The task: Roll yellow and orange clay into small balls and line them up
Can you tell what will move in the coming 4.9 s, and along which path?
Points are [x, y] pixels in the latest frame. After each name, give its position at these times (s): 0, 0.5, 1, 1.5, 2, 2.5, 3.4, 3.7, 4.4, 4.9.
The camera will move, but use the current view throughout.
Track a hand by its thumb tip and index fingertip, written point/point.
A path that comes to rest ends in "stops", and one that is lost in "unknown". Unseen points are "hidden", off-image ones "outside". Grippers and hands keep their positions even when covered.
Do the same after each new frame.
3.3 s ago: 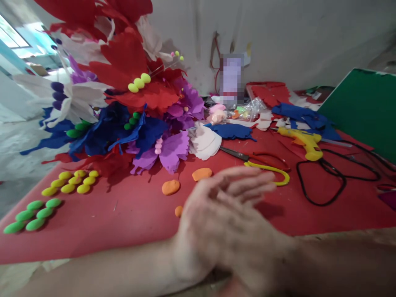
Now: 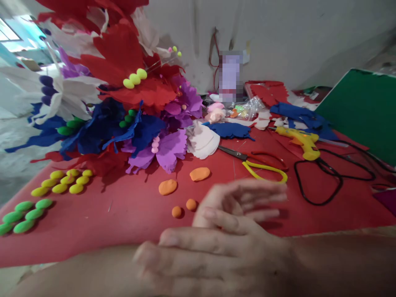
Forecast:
orange clay ball: hidden hidden hidden [233, 206] [217, 196] [217, 196] [216, 196] [213, 197] [199, 202] [198, 203]

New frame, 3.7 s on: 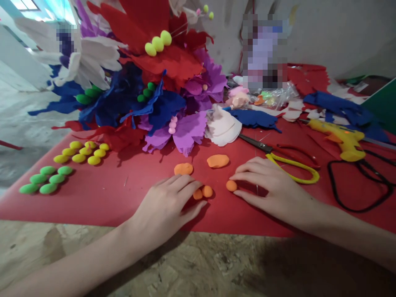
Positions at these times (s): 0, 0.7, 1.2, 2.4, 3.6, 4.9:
orange clay ball: [231, 186] [216, 189] [216, 189] [178, 182] [109, 153] [118, 150]
orange clay ball: [197, 194] [198, 194] [197, 194] hidden hidden [109, 165]
orange clay ball: [207, 191] [207, 192] [207, 191] [165, 189] hidden [113, 157]
flattened orange clay piece: [183, 169] [183, 169] [183, 169] [183, 169] [183, 169] [235, 194]
left hand: [202, 198]/[200, 191] [206, 198]/[201, 193] [211, 199]/[205, 187] [177, 185]/[172, 185] [118, 152]/[98, 160] [251, 203]/[239, 208]
right hand: [235, 187]/[231, 186] [221, 191]/[217, 189] [229, 186]/[223, 184] [242, 177]/[231, 182] unknown

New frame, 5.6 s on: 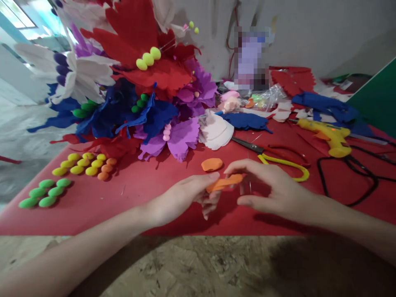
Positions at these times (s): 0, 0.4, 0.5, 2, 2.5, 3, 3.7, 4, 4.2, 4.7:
flattened orange clay piece: [224, 182] [232, 207] [239, 200] [233, 195] [237, 221] [229, 214] [227, 188] [226, 196] [226, 201] [230, 211]
left hand: [221, 175]/[214, 203] [235, 207]/[223, 226] [235, 202]/[225, 224] [219, 211]/[213, 199] [247, 227]/[233, 217] [235, 211]/[219, 218] [234, 203]/[229, 186] [232, 206]/[234, 177] [233, 207]/[230, 199] [230, 205]/[221, 206]
right hand: [230, 203]/[223, 180] [228, 214]/[240, 218] [243, 206]/[253, 223] [244, 213]/[211, 177] [244, 226]/[213, 205] [226, 215]/[235, 230] [227, 197]/[232, 209] [230, 198]/[241, 216] [232, 200]/[246, 218] [224, 224]/[245, 224]

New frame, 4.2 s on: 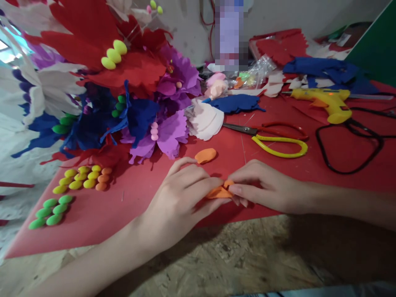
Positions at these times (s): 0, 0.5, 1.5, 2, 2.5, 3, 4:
flattened orange clay piece: [220, 191] [225, 201] [185, 178] [186, 185] [187, 192] [188, 197] [188, 197]
small orange clay piece: hidden hidden [246, 162] [245, 155] [244, 154] [239, 163] [227, 182]
left hand: [225, 197]/[223, 189] [222, 195]/[214, 197] [200, 169]/[191, 195] [198, 171]/[215, 159] [244, 220]/[233, 174] [192, 183]/[195, 158] [214, 226]/[209, 181]
right hand: [224, 190]/[242, 205] [219, 215]/[241, 211] [230, 156]/[239, 162] [227, 139]/[246, 163] [234, 146]/[229, 149] [233, 164]/[220, 168] [235, 158]/[221, 160]

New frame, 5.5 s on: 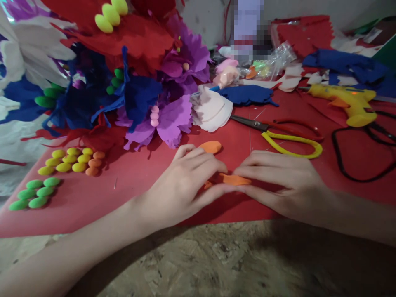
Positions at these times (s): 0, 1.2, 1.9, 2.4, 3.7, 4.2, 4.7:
left hand: [231, 185]/[223, 179] [202, 196]/[206, 190] [211, 225]/[214, 178] [176, 173]/[191, 156] [219, 218]/[211, 166] [194, 203]/[196, 163] [192, 199]/[199, 189]
right hand: [234, 184]/[231, 187] [240, 174]/[222, 169] [250, 183]/[225, 178] [237, 180]/[226, 180] [254, 181]/[232, 156] [230, 218]/[222, 176] [239, 200]/[222, 174]

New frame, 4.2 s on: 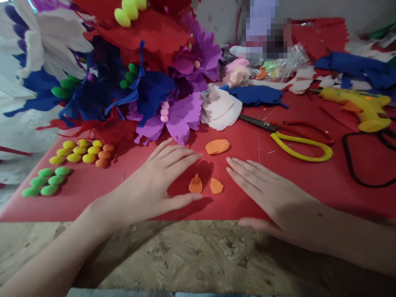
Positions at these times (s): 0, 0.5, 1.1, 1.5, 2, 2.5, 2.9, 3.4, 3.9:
flattened orange clay piece: [196, 186] [196, 187] [193, 184] [203, 187] [203, 178] [202, 188] [193, 176] [192, 176] [196, 183]
left hand: [203, 198]/[205, 160] [201, 195]/[207, 186] [196, 190]/[200, 185] [210, 199]/[206, 172] [208, 189]/[206, 189] [214, 199]/[212, 201] [201, 184]/[205, 185] [199, 180]/[204, 181] [203, 189]/[207, 192]
right hand: [237, 215]/[230, 174] [247, 198]/[230, 172] [259, 163]/[247, 165] [205, 184]/[214, 193] [212, 164]/[216, 180] [214, 188]/[216, 193] [220, 164]/[216, 170] [224, 192]/[214, 192] [206, 180]/[217, 192]

